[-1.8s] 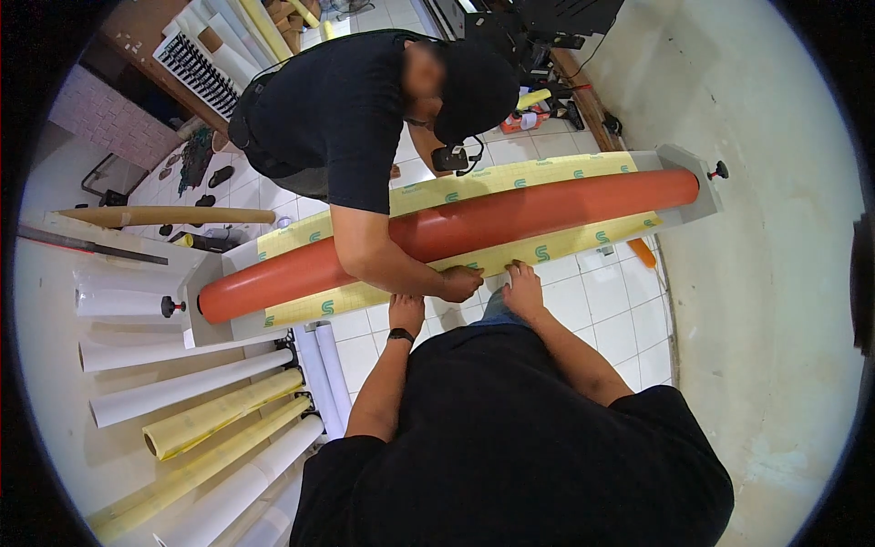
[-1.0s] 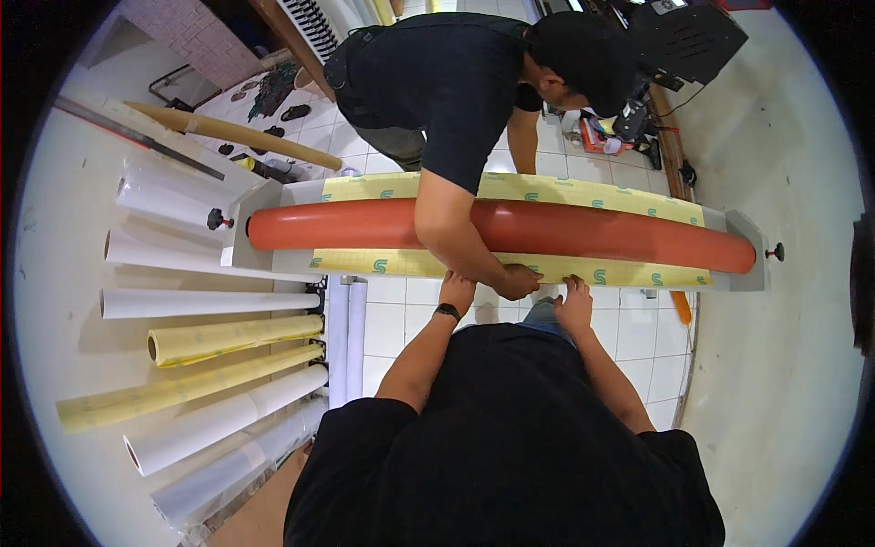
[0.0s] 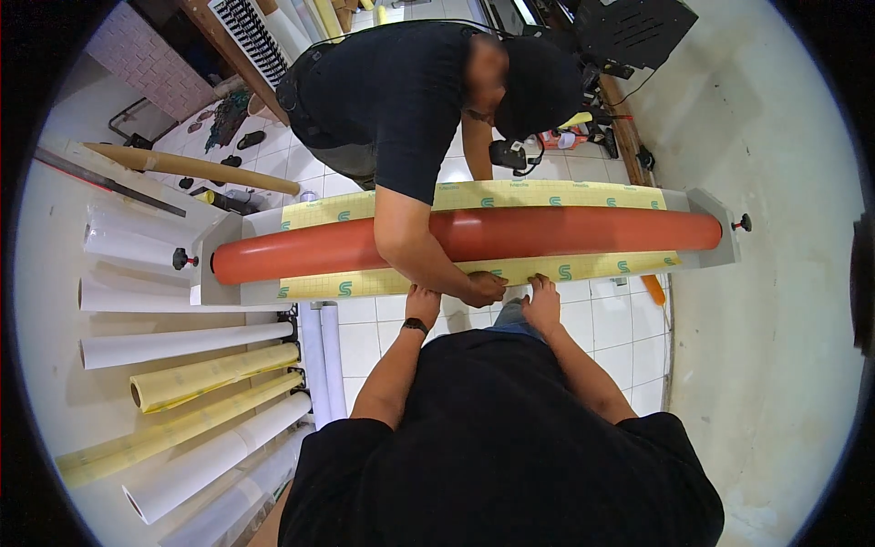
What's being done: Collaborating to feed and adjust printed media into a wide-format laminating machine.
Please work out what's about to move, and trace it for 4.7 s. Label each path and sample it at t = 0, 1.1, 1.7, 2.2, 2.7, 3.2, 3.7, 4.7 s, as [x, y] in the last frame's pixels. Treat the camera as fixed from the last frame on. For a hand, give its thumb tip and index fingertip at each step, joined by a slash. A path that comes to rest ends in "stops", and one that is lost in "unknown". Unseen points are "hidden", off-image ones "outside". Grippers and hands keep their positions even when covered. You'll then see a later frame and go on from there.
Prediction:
left hand: [438, 293]/[437, 285] [437, 294]/[436, 289] [438, 294]/[438, 283] [438, 294]/[437, 288] [437, 293]/[437, 285] [439, 295]/[443, 284] [442, 310]/[436, 293] [449, 279]/[437, 275]

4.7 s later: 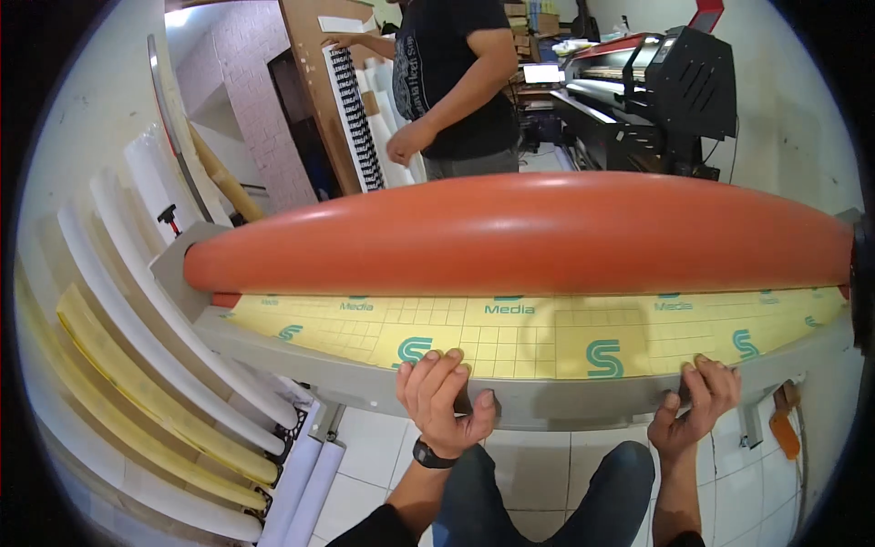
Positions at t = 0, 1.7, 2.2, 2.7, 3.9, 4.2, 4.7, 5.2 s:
left hand: [490, 393]/[461, 367] [502, 397]/[481, 353] [500, 404]/[471, 361] [492, 395]/[475, 354] [503, 400]/[473, 355] [510, 402]/[481, 353] [511, 399]/[484, 347] [503, 389]/[490, 354]

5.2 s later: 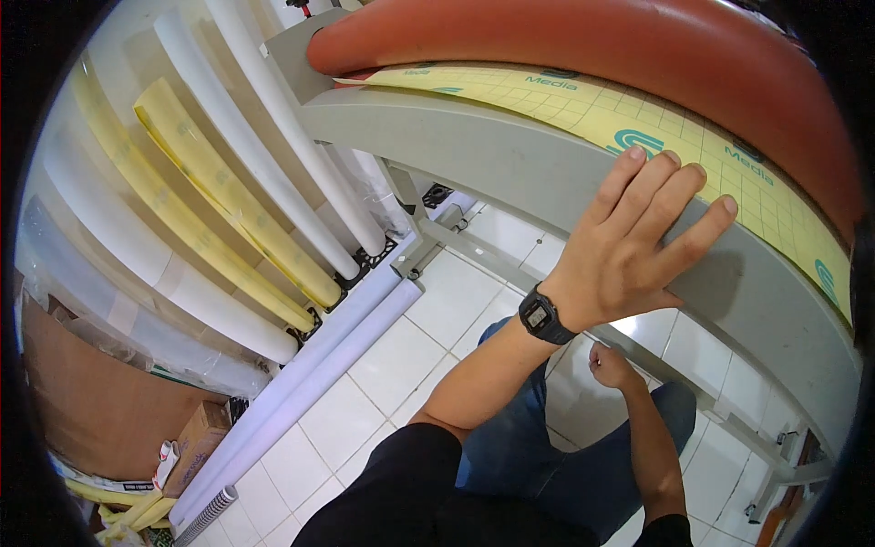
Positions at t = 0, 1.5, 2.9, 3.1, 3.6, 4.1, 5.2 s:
left hand: [685, 282]/[728, 213] [681, 296]/[716, 209] [660, 285]/[688, 200] [662, 284]/[688, 199] [657, 285]/[688, 199] [660, 282]/[691, 200] [672, 304]/[681, 196]
right hand: [593, 364]/[594, 359] [587, 365]/[589, 361] [578, 369]/[578, 364] [580, 369]/[579, 364] [580, 367]/[580, 362] [581, 371]/[581, 367] [606, 387]/[610, 382]

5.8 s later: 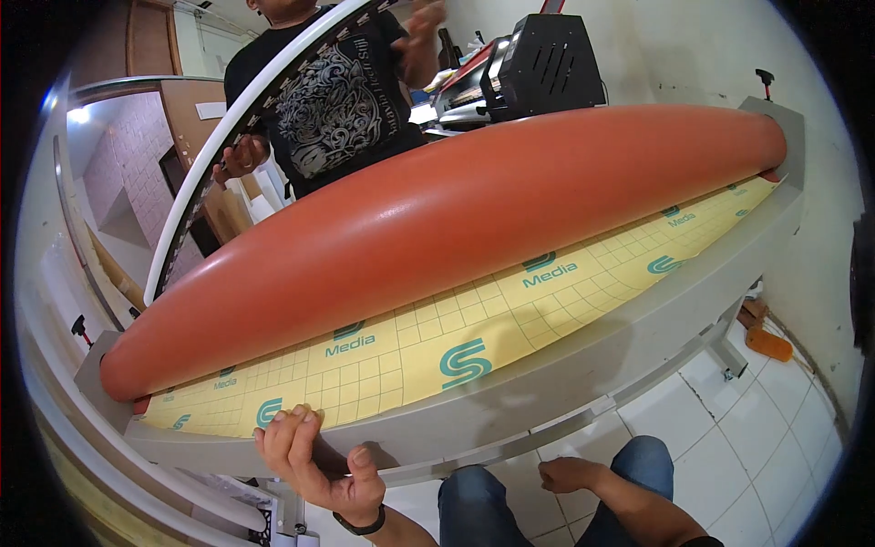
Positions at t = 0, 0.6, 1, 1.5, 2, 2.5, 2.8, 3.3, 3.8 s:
printed media sheet with white backing: [243, 109] [243, 109] [243, 109] hidden hidden hidden hidden [426, 298] [430, 301]
left hand: [366, 448]/[310, 416] [360, 440]/[313, 414] [367, 438]/[317, 414] [379, 435]/[328, 413] [389, 440]/[336, 411] [389, 442]/[333, 412] [389, 442]/[331, 412] [396, 440]/[338, 410] [386, 437]/[334, 409]
right hand: [543, 486]/[548, 480] [528, 485]/[531, 473] [522, 482]/[524, 472] [517, 458]/[534, 453] [578, 363]/[575, 348] [573, 346]/[570, 332] [543, 315]/[547, 286] [542, 294]/[542, 266] [544, 288]/[539, 278]

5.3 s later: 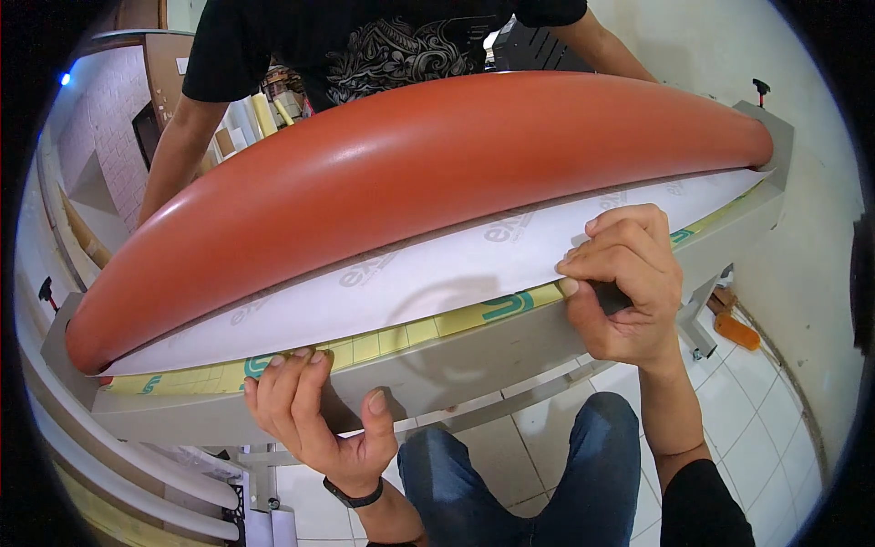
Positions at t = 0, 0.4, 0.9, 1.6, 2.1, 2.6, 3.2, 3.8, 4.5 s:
printed media sheet with white backing: [444, 271] [440, 275] [449, 281] [459, 283] [461, 265] [514, 246] [563, 236] [400, 292] [315, 313]
left hand: [380, 389]/[323, 357] [377, 388]/[319, 358] [367, 390]/[294, 361] [353, 396]/[284, 370] [337, 380]/[277, 350] [316, 379]/[268, 351] [364, 383]/[281, 353] [387, 372]/[330, 343] [403, 368]/[336, 341]
right hand: [579, 279]/[575, 272] [575, 287]/[574, 282] [574, 295]/[568, 286] [569, 305]/[566, 291] [567, 289]/[562, 272] [619, 266]/[614, 244] [761, 214]/[757, 198] [751, 222]/[745, 201] [476, 460]/[497, 448]

